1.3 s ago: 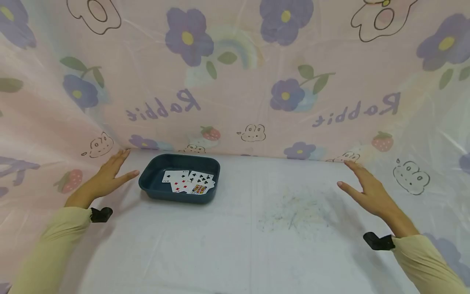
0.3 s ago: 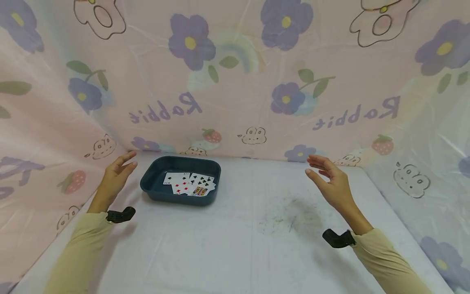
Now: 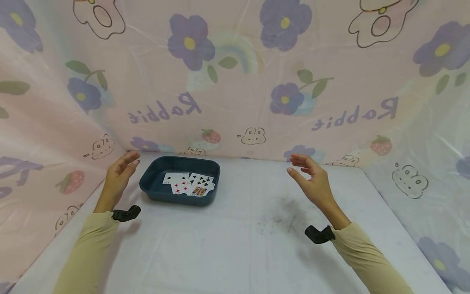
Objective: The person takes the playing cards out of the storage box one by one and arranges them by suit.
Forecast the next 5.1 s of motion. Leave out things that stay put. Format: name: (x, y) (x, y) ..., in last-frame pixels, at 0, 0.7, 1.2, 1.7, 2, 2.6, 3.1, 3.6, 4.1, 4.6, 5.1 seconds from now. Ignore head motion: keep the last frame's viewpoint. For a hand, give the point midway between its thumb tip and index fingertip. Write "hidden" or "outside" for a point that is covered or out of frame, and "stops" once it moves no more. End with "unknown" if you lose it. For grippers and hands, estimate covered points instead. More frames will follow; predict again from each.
eight of clubs playing card: (204, 182) (204, 182) (204, 182) (204, 182) (204, 182) (204, 182) (204, 182) (204, 182) (185, 179) (182, 181) (182, 181)
left hand: (138, 158) (142, 160) (145, 164) (150, 165) stops
right hand: (293, 163) (259, 162) (241, 160) (224, 160) (217, 160) (203, 166) (197, 175) (197, 179) (198, 177) (197, 181) (192, 181)

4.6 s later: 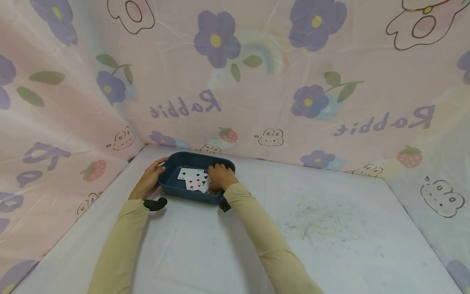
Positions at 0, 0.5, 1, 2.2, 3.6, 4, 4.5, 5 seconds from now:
eight of clubs playing card: (203, 179) (203, 179) (203, 181) (212, 167) (257, 176) (255, 187) stops
right hand: (211, 179) (207, 179) (208, 175) (218, 164) (264, 177) (263, 187) (264, 190) (267, 189)

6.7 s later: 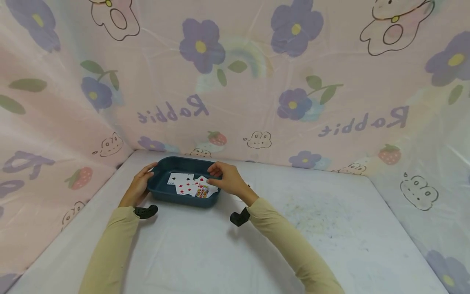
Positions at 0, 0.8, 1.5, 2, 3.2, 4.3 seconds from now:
right hand: (209, 177) (199, 183) (199, 188) (200, 189) (201, 188) (198, 181)

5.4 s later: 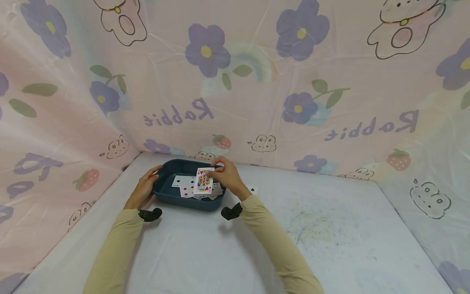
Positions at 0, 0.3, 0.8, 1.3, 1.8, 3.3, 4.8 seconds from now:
king of hearts playing card: (204, 180) (208, 181) (221, 178) (233, 178) (244, 176) (275, 192) (272, 200)
right hand: (210, 171) (215, 172) (227, 167) (239, 167) (253, 169) (285, 187) (282, 195)

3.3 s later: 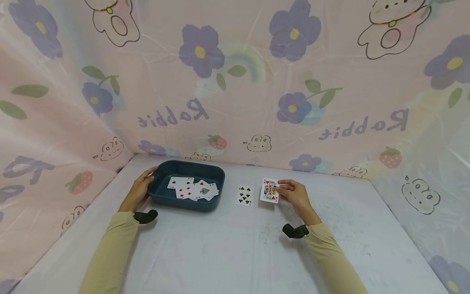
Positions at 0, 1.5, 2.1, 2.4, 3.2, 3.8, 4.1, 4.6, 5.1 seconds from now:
right hand: (280, 187) (277, 195) (276, 188) (269, 182) (245, 176) (228, 177) (222, 177) (214, 178) (205, 182)

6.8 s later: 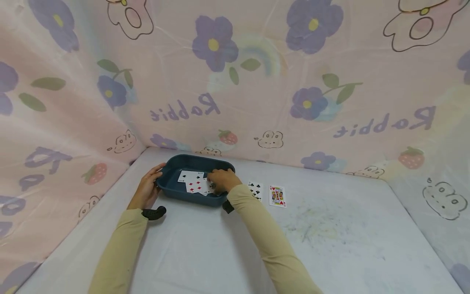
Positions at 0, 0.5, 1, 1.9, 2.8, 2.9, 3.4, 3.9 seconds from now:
ace of spades playing card: (210, 187) (210, 187) (210, 186) (207, 185) (206, 179) (206, 179) (206, 173) (210, 170)
right hand: (212, 188) (212, 189) (212, 189) (207, 181) (209, 176) (209, 175) (211, 170) (217, 167)

